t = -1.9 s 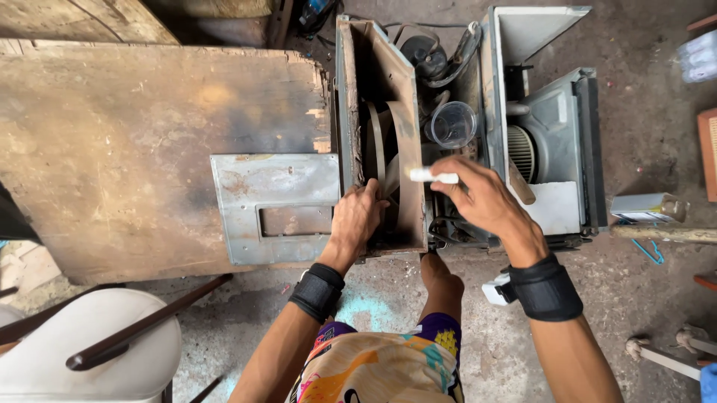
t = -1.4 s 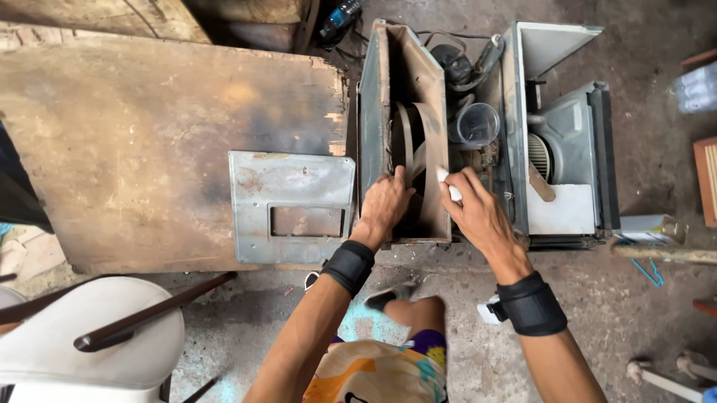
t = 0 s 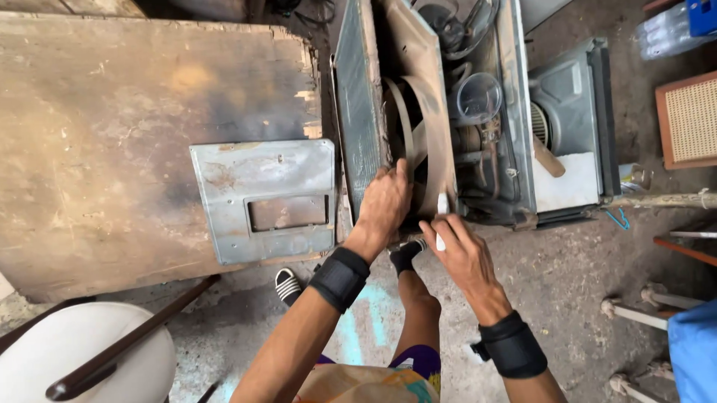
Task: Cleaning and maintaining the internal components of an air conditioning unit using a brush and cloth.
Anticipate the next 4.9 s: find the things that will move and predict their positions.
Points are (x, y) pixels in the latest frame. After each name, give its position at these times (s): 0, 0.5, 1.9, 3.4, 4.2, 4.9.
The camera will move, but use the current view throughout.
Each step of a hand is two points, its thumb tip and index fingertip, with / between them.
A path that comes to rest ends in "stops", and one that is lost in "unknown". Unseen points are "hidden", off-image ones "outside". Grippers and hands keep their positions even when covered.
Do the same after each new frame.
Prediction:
white-handled paintbrush: (441, 218) (442, 228) (427, 202) (450, 96) (450, 115) (426, 154)
left hand: (408, 183)/(400, 163) (406, 191)/(398, 172) (408, 194)/(400, 174) (404, 191)/(397, 184) (403, 181)/(392, 185) (410, 179)/(398, 180)
right hand: (424, 227)/(435, 225) (428, 245)/(438, 233) (420, 202)/(430, 193) (443, 90)/(444, 79) (461, 116)/(460, 104) (427, 159)/(431, 150)

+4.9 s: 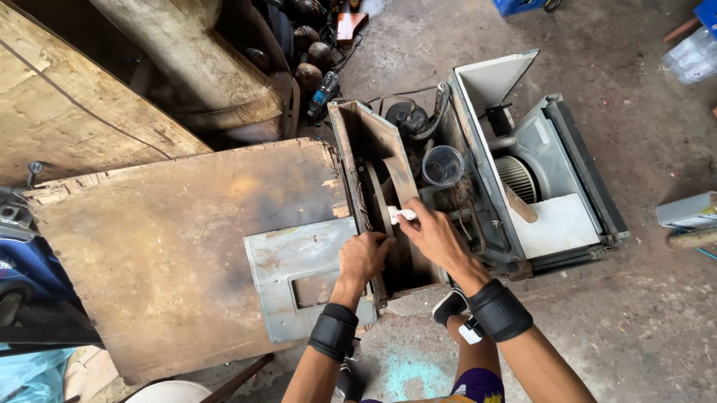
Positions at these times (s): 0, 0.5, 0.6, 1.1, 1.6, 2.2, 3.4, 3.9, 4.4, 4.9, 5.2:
white-handled paintbrush: (400, 215) (402, 210) (403, 218) (398, 220) (454, 218) (475, 224) (438, 240) (441, 229) (442, 227) (432, 236) (432, 234)
left hand: (394, 238)/(387, 240) (392, 235)/(386, 240) (393, 235)/(387, 242) (393, 239)/(386, 243) (393, 236)/(386, 240) (387, 234)/(376, 239) (377, 223)/(370, 233) (377, 226)/(370, 233) (375, 218)/(365, 239) stops
right hand: (401, 219)/(404, 210) (409, 227)/(413, 218) (407, 228)/(410, 217) (400, 233)/(401, 221) (468, 240)/(474, 229) (485, 243)/(489, 232) (441, 243)/(440, 237) (441, 242)/(443, 232) (447, 245)/(451, 233) (434, 252)/(437, 239) (435, 248)/(437, 236)

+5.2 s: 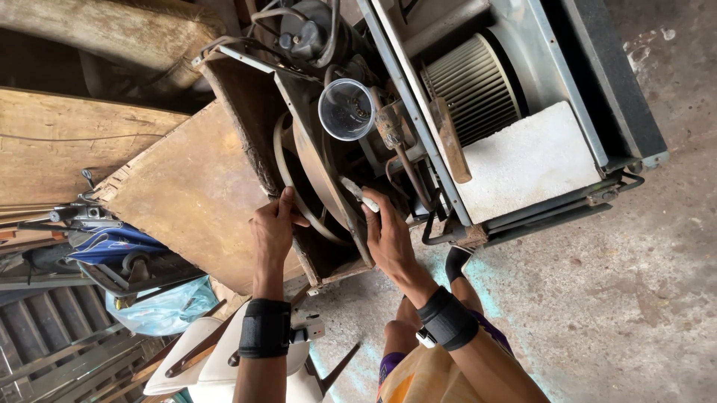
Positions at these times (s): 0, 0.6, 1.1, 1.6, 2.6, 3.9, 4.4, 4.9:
white-handled paintbrush: (358, 194) (353, 213) (325, 211) (303, 219) (509, 278) (573, 212) (631, 193) (633, 243)
beige ring-rimmed fan: (300, 181) (299, 188) (292, 195) (303, 189) (275, 223) (268, 210) stops
left hand: (290, 189)/(300, 209) (291, 201)/(300, 210) (304, 229)/(300, 222) (325, 228)/(315, 231) (305, 272)/(299, 261) (322, 285)/(313, 271) (424, 243)/(414, 226) (396, 273)/(375, 251)
right hand: (366, 210)/(365, 194) (360, 224)/(360, 208) (339, 224)/(346, 204) (315, 227)/(325, 207) (521, 262)/(529, 238) (579, 193)/(597, 168) (683, 171)/(682, 150) (636, 251)/(653, 242)

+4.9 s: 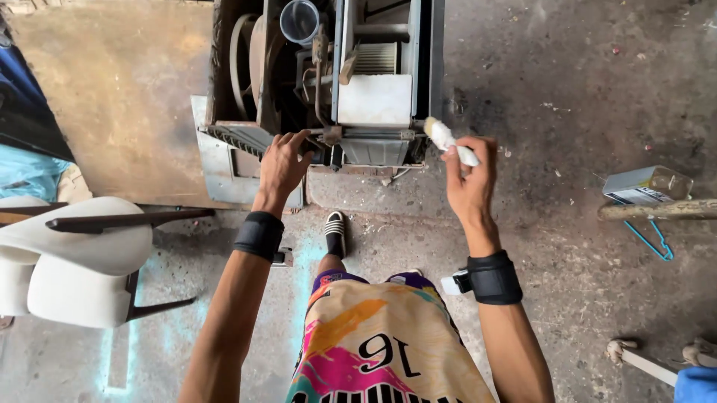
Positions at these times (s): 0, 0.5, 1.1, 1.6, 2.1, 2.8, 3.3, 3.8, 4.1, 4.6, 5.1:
white-handled paintbrush: (449, 142) (352, 141) (335, 125) (365, 126) (365, 128) (395, 132) (391, 131) (408, 138) stops
wooden-handled scraper: (348, 67) (348, 67) (348, 67) (348, 67) (348, 67) (348, 67) (348, 67) (352, 62) (350, 47) (347, 37) (361, 40)
left hand: (311, 156)/(305, 130) (286, 147)/(275, 117) (283, 152)/(273, 111) (289, 120)/(284, 109) (287, 119)/(272, 95) (280, 96)/(267, 80) (286, 98)/(267, 78) (366, 112)/(360, 73) (359, 73)/(356, 62) (349, 89)/(352, 76) (370, 80)/(372, 63)
right hand: (449, 150)/(458, 144) (360, 152)/(358, 141) (340, 128)/(344, 116) (373, 122)/(383, 115) (383, 129)/(388, 117) (405, 144)/(396, 132) (400, 145)/(392, 132) (413, 149)/(410, 136) (416, 158)/(407, 142) (417, 156)/(411, 141) (407, 156)/(406, 142)

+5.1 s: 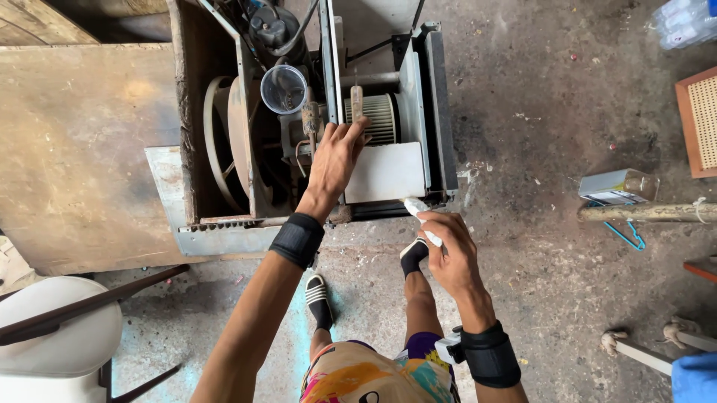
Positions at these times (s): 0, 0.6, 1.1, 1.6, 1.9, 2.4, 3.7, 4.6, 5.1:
white-handled paintbrush: (422, 218) (426, 219) (457, 187) (413, 157) (419, 98) (405, 107) (393, 105) (364, 86) (369, 68)
wooden-handled scraper: (357, 104) (350, 90) hidden hidden hidden hidden hidden hidden hidden
left hand: (368, 139)/(366, 118) (354, 115)/(357, 98) (360, 124)/(357, 110) (252, 158)/(251, 152) (256, 161)/(251, 156) (258, 166)/(256, 164) (284, 106)/(254, 77) (294, 91)/(250, 72) (295, 96)/(246, 73)
right hand: (424, 232)/(426, 223) (426, 233)/(428, 222) (462, 193)/(471, 178) (420, 152)/(427, 143) (427, 85)/(434, 73) (398, 106)/(409, 99) (383, 92)/(388, 91) (365, 86)/(366, 81) (374, 75)/(374, 67)

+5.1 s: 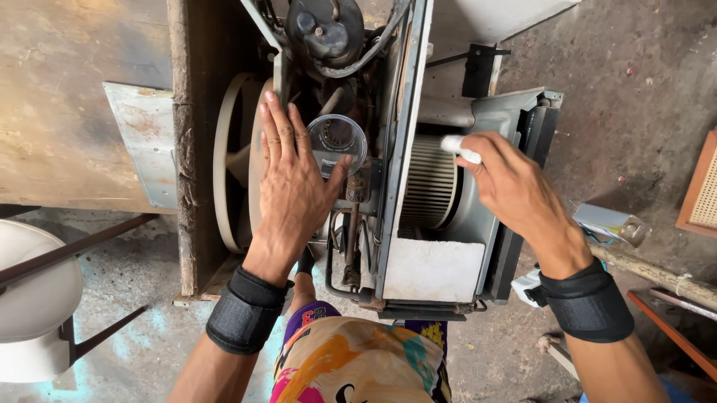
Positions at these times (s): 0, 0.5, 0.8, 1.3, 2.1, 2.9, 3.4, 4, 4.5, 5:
white-handled paintbrush: (459, 149) (476, 175) (470, 180) (465, 210) (516, 160) (487, 132) (489, 132) (517, 167) (530, 214) (500, 280)
left hand: (348, 155)/(285, 105) (363, 166)/(297, 111) (360, 164)/(301, 111) (352, 163)/(299, 111) (313, 200)/(270, 152) (311, 203)/(272, 152) (310, 202)/(269, 151) (308, 201)/(268, 150) (308, 203)/(267, 150) (317, 237)/(272, 185)
right hand: (462, 163)/(465, 150) (481, 187)/(486, 173) (481, 184)/(480, 173) (480, 213)/(476, 195) (513, 163)/(521, 152) (482, 121)/(492, 110) (489, 121)/(496, 113) (517, 160)/(531, 138) (540, 201)/(556, 187) (516, 282)/(530, 267)

